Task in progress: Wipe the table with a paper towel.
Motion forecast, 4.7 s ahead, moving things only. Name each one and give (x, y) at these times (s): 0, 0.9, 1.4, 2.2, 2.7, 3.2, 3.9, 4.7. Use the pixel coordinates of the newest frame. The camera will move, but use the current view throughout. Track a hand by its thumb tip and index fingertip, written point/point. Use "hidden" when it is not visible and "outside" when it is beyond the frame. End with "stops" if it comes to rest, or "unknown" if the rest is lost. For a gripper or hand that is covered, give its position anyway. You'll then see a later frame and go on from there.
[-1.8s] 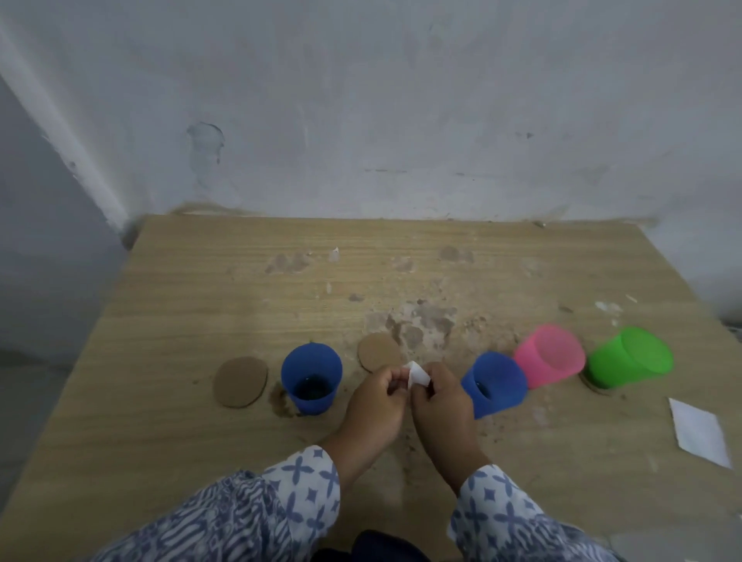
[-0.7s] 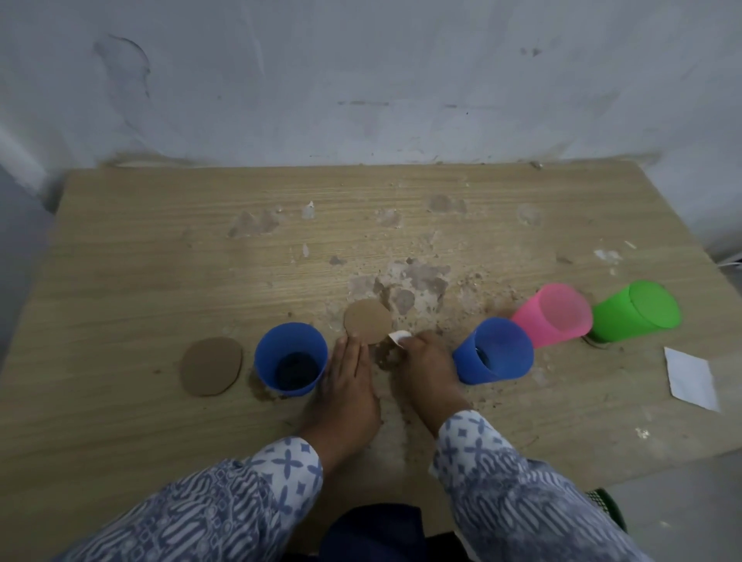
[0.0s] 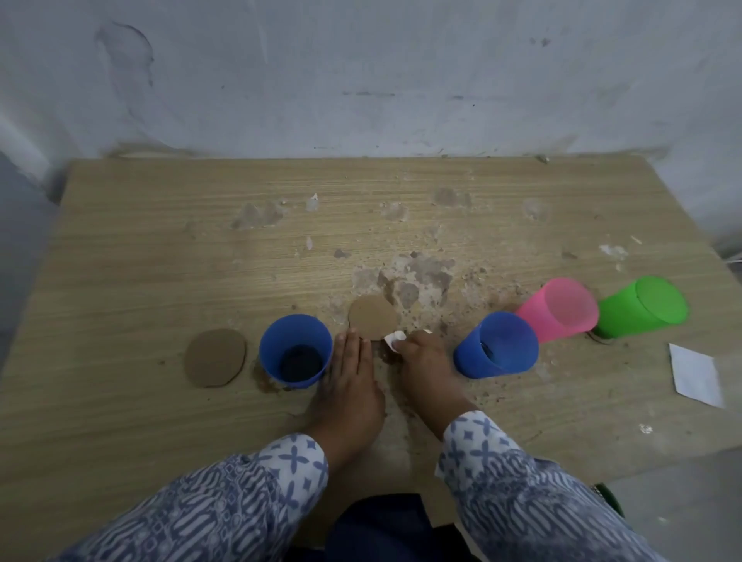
white paper towel: (397, 340) (390, 353) (397, 357) (391, 356) (395, 357) (407, 350) (389, 359) (391, 350)
right hand: (403, 352)/(394, 338) (389, 376)/(385, 360) (393, 394)/(390, 378) (388, 377)/(381, 366) (395, 382)/(386, 374) (410, 367)/(399, 360) (387, 381)/(382, 386) (382, 389)/(377, 377)

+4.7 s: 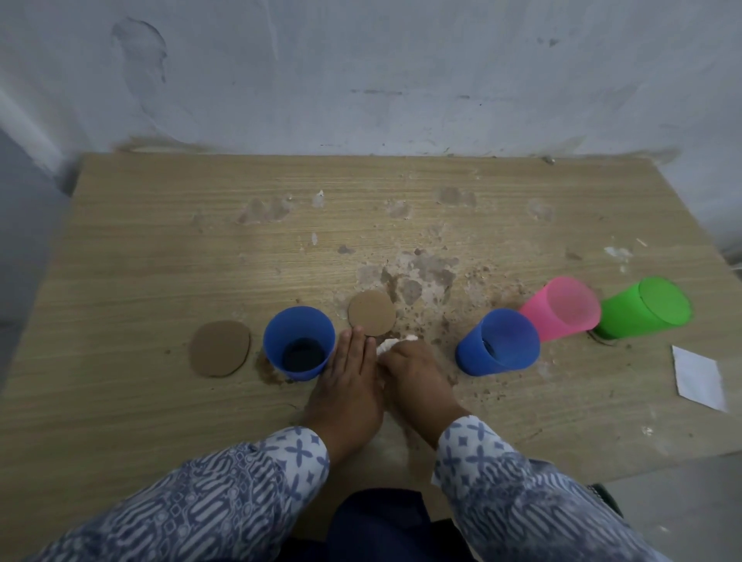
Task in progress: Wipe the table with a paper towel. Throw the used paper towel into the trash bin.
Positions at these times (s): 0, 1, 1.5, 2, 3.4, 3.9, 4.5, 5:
white paper towel: (393, 344) (408, 343) (416, 324) (407, 329) (413, 363) (434, 350) (620, 368) outside
left hand: (378, 368)/(368, 327) (378, 370)/(369, 326) (379, 370)/(369, 326) (378, 371)/(369, 327) (406, 357)/(407, 352) (422, 348)/(432, 336) (599, 373)/(631, 361) outside
right hand: (383, 383)/(378, 371) (411, 353)/(405, 351) (406, 348)/(401, 342) (393, 361)/(390, 350) (412, 374)/(397, 362) (436, 357)/(431, 332) (613, 377)/(620, 346) outside

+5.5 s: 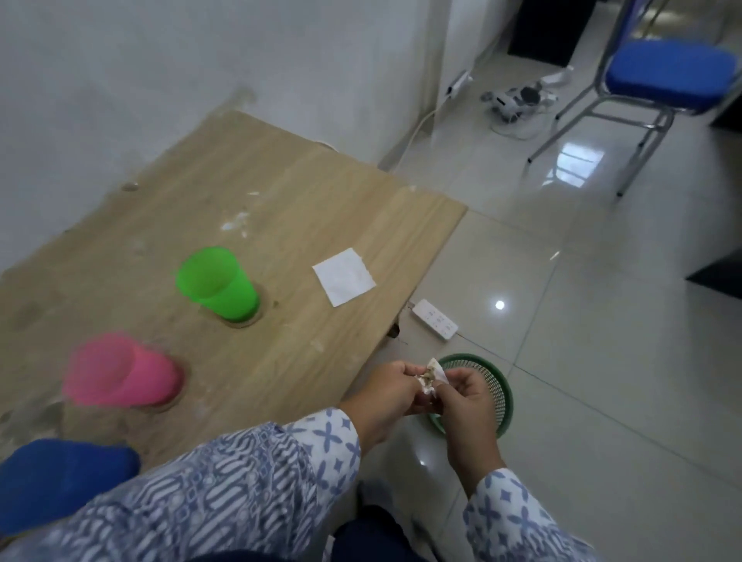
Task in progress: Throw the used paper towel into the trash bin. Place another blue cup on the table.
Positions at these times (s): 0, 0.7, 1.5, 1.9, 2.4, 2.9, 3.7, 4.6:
white paper towel: (431, 378) (464, 401) hidden hidden hidden hidden hidden hidden
left hand: (425, 393)/(431, 379) (447, 401)/(451, 386) (447, 382)/(440, 360) (418, 375)/(417, 349) (217, 447)/(230, 404) (83, 556)/(93, 512) outside outside
right hand: (435, 383)/(437, 381) (467, 409)/(469, 398) (461, 384)/(466, 370) (431, 358)/(433, 341) (231, 425)/(214, 414) (94, 516)/(64, 519) outside outside

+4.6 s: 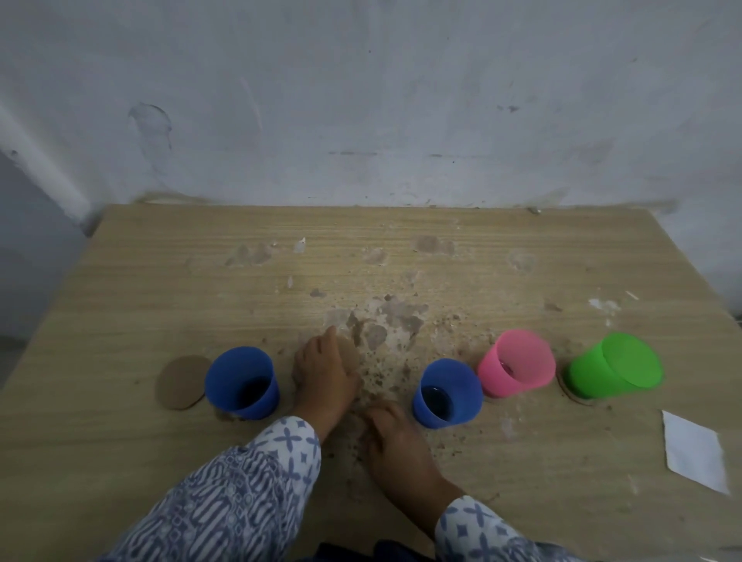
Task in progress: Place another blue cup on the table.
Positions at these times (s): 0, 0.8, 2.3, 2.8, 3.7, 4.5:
blue plastic cup: (446, 393) (446, 393) (376, 371) (373, 375) (371, 376) (366, 378)
round cardboard coaster: (326, 352) (371, 394) hidden hidden hidden (348, 403)
left hand: (356, 365)/(330, 321) (391, 411)/(367, 348) (389, 400)/(362, 345) (387, 405)/(358, 348) (387, 407)/(356, 348) (335, 365)/(303, 305)
right hand: (371, 428)/(358, 409) (402, 456)/(388, 441) (382, 402)/(387, 361) (378, 404)/(383, 366) (379, 405)/(381, 365) (341, 363)/(330, 317)

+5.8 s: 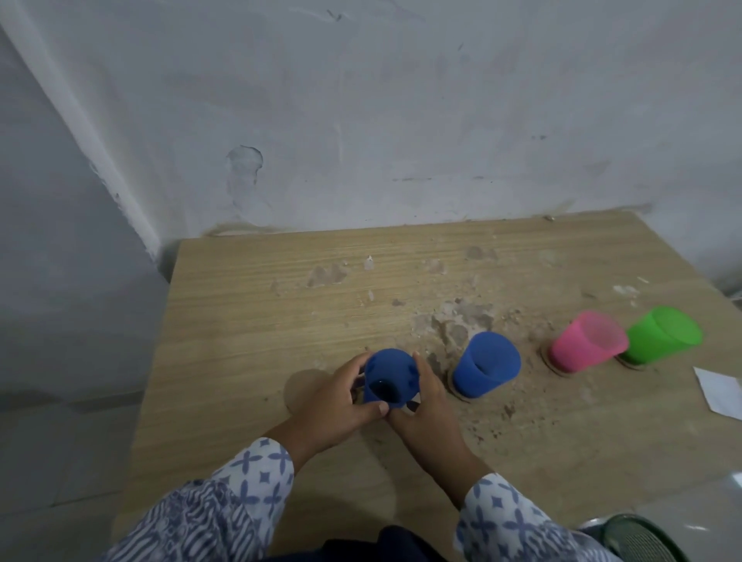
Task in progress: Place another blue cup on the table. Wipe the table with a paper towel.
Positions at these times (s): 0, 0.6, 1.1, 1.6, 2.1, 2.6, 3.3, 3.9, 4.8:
white paper towel: (721, 393) (721, 393) (721, 393) (721, 393) (721, 393) (721, 393) (728, 383) outside (510, 326)
blue plastic cup: (391, 378) (426, 398) (429, 398) (436, 398) stops
left hand: (391, 402)/(378, 348) (429, 426)/(423, 369) (424, 419)/(406, 355) (499, 398)/(513, 362) (633, 414)/(644, 384) (708, 405)/(695, 382) (727, 393)/(723, 401) outside (486, 313)/(501, 302)
right hand: (377, 401)/(414, 349) (413, 423)/(449, 370) (419, 427)/(462, 375) (502, 419)/(511, 397) (607, 408)/(626, 389) (700, 403)/(696, 386) (732, 397)/(719, 403) outside (511, 342)/(525, 334)

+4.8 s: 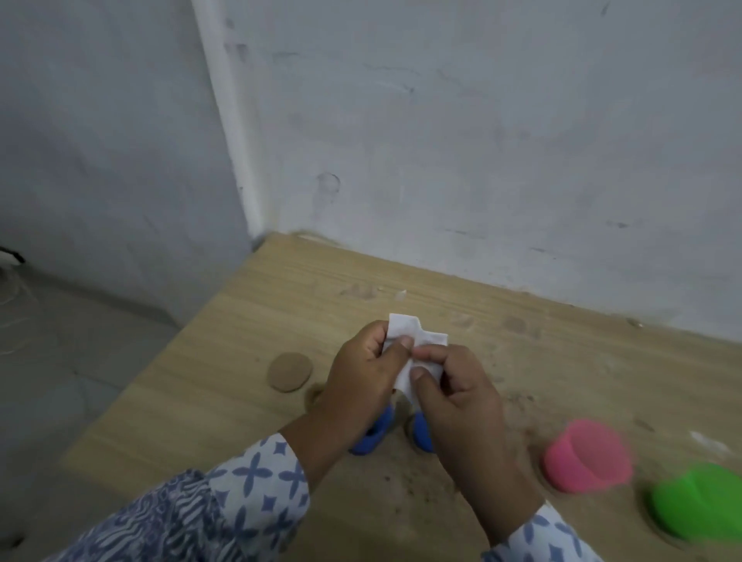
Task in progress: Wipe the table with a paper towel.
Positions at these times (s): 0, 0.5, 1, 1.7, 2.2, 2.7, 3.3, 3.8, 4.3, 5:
white paper towel: (415, 351) (293, 366) (309, 400) (324, 402) (325, 397) (326, 397) (331, 388) (326, 391) (308, 391) (336, 387)
left hand: (407, 336)/(418, 328) (287, 352)/(296, 348) (283, 384)/(301, 366) (284, 383)/(291, 365) stops
right hand: (413, 368)/(409, 354) (273, 380)/(292, 354) (290, 417)/(312, 400) (306, 419)/(323, 389) (305, 407)/(309, 392) (304, 403)/(311, 390) (307, 396)/(324, 373) (301, 406)/(319, 378) (297, 399)/(310, 380) (317, 397)/(332, 377)

